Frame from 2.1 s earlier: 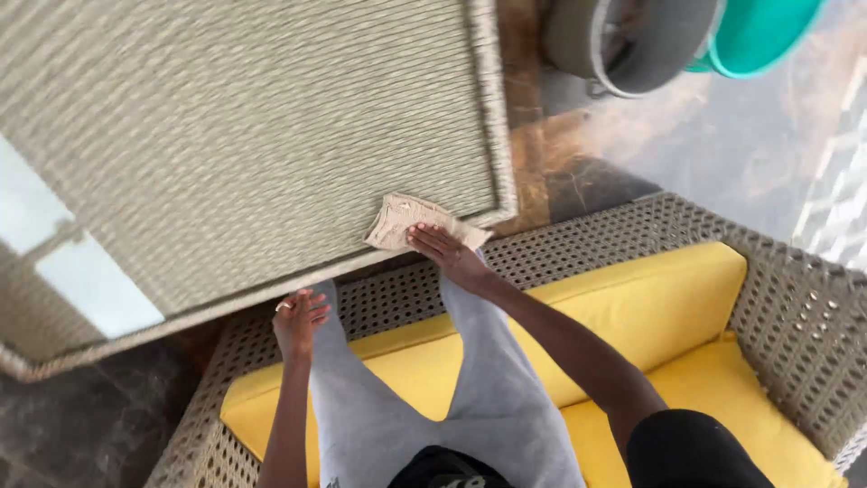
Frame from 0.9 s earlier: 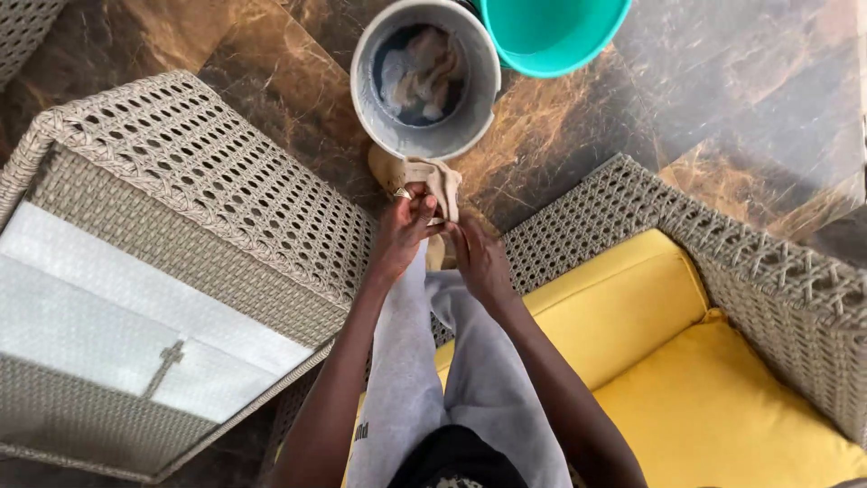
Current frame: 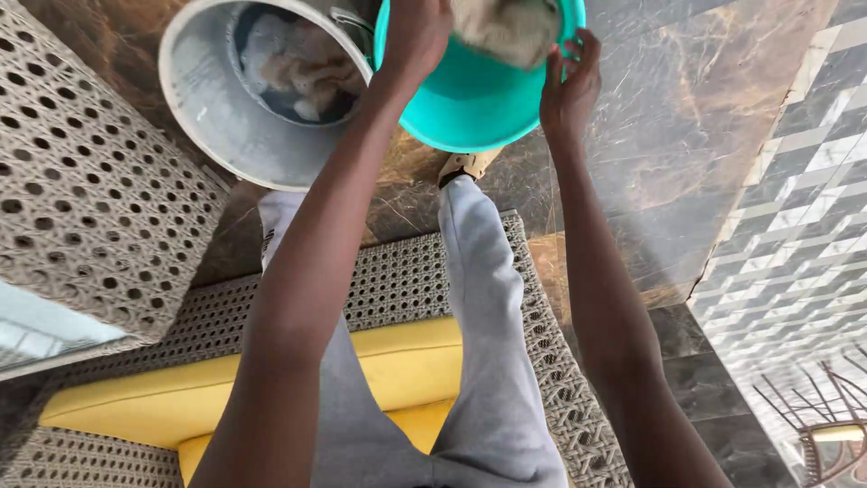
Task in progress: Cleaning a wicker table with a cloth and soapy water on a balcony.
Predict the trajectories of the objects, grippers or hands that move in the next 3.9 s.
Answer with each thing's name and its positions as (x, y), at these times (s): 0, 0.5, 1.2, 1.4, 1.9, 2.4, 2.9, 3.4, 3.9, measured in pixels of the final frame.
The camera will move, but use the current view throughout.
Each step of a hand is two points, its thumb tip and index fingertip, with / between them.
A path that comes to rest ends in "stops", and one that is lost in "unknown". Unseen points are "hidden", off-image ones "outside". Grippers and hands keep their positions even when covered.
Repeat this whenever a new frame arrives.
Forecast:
beige cleaning cloth: hidden hidden (431, 57) (432, 44) (440, 64) (413, 44) (418, 65) (455, 152) (451, 77)
right hand: (557, 51)/(569, 44) (486, 52)/(484, 44) (445, 20)/(459, 12) (459, 40)/(478, 16) (384, 67)/(406, 61) (428, 41)/outside (431, 49)/(407, 69) (456, 142)/(445, 143) (446, 115)/(459, 87)

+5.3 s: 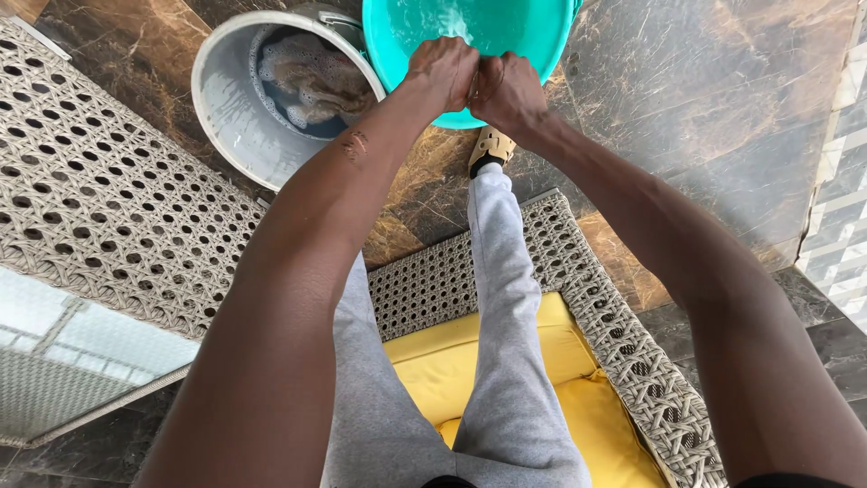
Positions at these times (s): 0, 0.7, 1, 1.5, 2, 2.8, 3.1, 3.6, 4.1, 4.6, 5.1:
beige cleaning cloth: (475, 81) (475, 122) (470, 116) (472, 84) (463, 79) (467, 139) (420, 188) (298, 330) (274, 361) (120, 340) (82, 364)
left hand: (451, 91)/(452, 79) (461, 121)/(492, 98) (467, 95)/(446, 92) (459, 73)/(465, 66) (440, 94)/(444, 81) (481, 145)/(464, 114) (409, 186)/(417, 138) (316, 329)/(322, 321) (252, 371)/(276, 338) (131, 360)/(167, 331) (78, 368)/(92, 350)
right hand: (477, 97)/(487, 85) (459, 138)/(463, 143) (453, 135)/(458, 140) (471, 93)/(476, 88) (469, 85)/(477, 70) (490, 157)/(485, 134) (421, 191)/(432, 167) (254, 339)/(262, 322) (244, 395)/(227, 371) (150, 364)/(109, 365) (76, 380)/(66, 367)

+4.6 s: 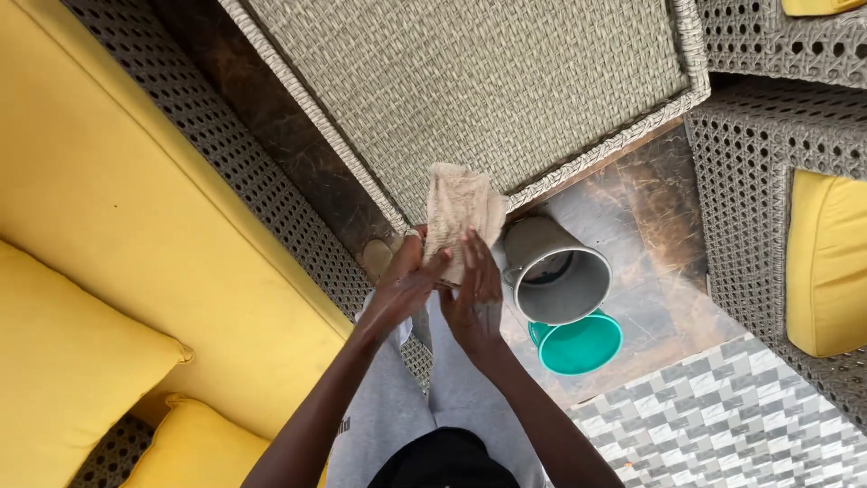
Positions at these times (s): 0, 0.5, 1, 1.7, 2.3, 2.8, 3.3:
beige cleaning cloth: (461, 214) (455, 158) outside outside outside outside outside
left hand: (446, 250)/(424, 231) (457, 162)/(450, 146) outside outside outside outside outside
right hand: (438, 277)/(462, 241) (468, 203)/(480, 173) outside/(493, 4) (502, 45)/(501, 29) outside outside outside

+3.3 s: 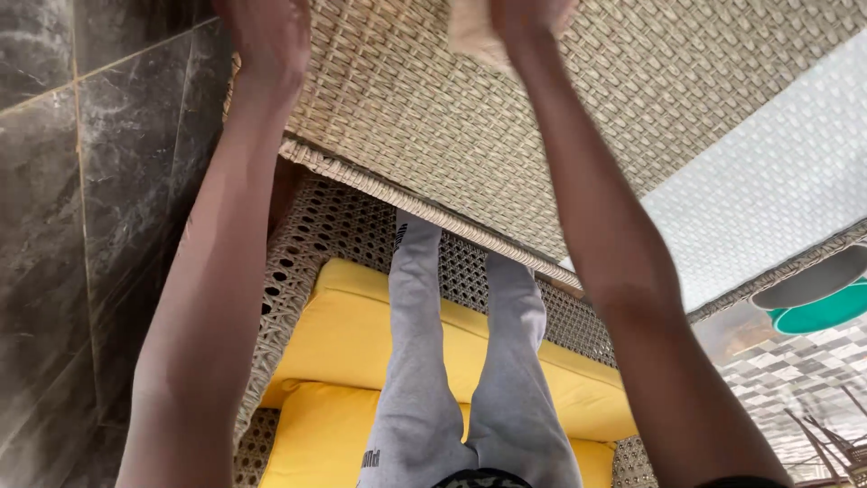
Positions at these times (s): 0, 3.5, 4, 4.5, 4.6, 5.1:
beige cleaning cloth: (488, 27) (428, 36) (708, 171) (412, 141) (341, 134) (502, 198)
left hand: (320, 25)/(327, 9) (492, 25)/outside (767, 195)/(790, 141) unknown
right hand: outside/(476, 9) (659, 130)/(679, 95) (676, 305)/(686, 287) (603, 302)/(611, 280) (600, 304)/(607, 279) (652, 344)/(656, 323)

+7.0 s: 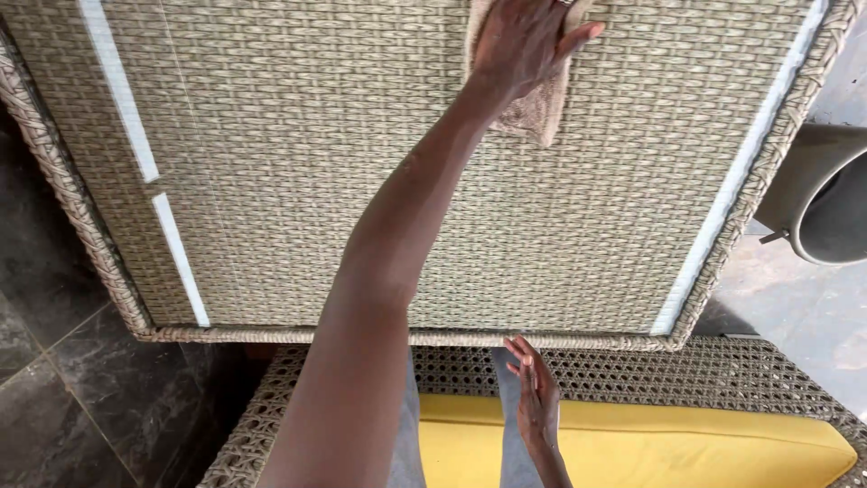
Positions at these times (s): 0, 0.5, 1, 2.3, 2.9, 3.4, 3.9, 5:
beige cleaning cloth: hidden hidden (154, 92) (296, 113) (303, 221) (626, 307) outside hidden
right hand: (532, 356)/(521, 336) (414, 333)/(416, 314) (407, 351)/(400, 334) (487, 365)/(475, 345) (495, 380)/(486, 355) (578, 409)/(554, 382) outside/(728, 458) unknown

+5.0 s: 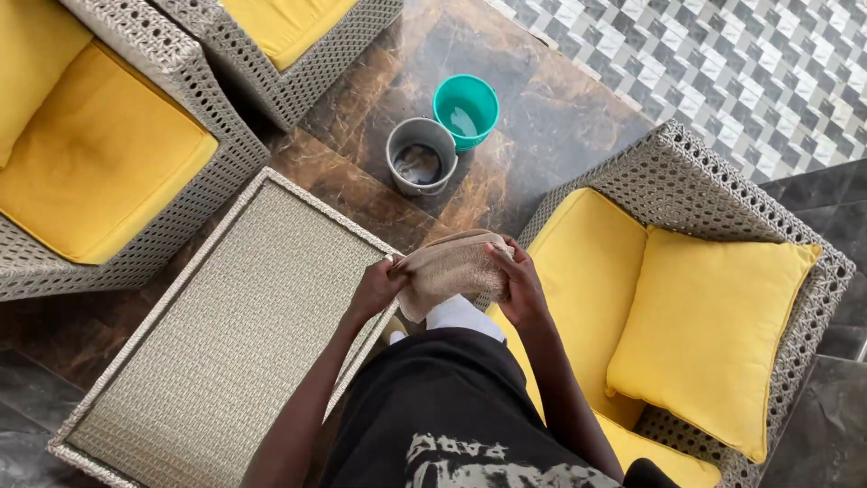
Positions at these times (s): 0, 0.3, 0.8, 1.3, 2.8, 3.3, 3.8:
beige cleaning cloth: (454, 271) (500, 219) (596, 112) (539, 97) (474, 151) (473, 150) (506, 136)
teal plastic bucket: (465, 110) (465, 110) (465, 110) (465, 110) (473, 145) (470, 138) (512, 120)
grey plastic bucket: (420, 156) (420, 156) (420, 156) (420, 156) (426, 221) (422, 214) (412, 194)
left hand: (410, 276)/(407, 268) (455, 234)/(438, 234) (420, 248)/(419, 254) (461, 188)/(459, 197) (430, 258)/(436, 268) (446, 247)/(450, 246) (430, 230)/(434, 227)
right hand: (491, 248)/(488, 240) (554, 186)/(551, 182) (587, 119)/(590, 120) (544, 108)/(550, 111) (512, 155)/(516, 161) (485, 135)/(488, 143) (542, 124)/(548, 129)

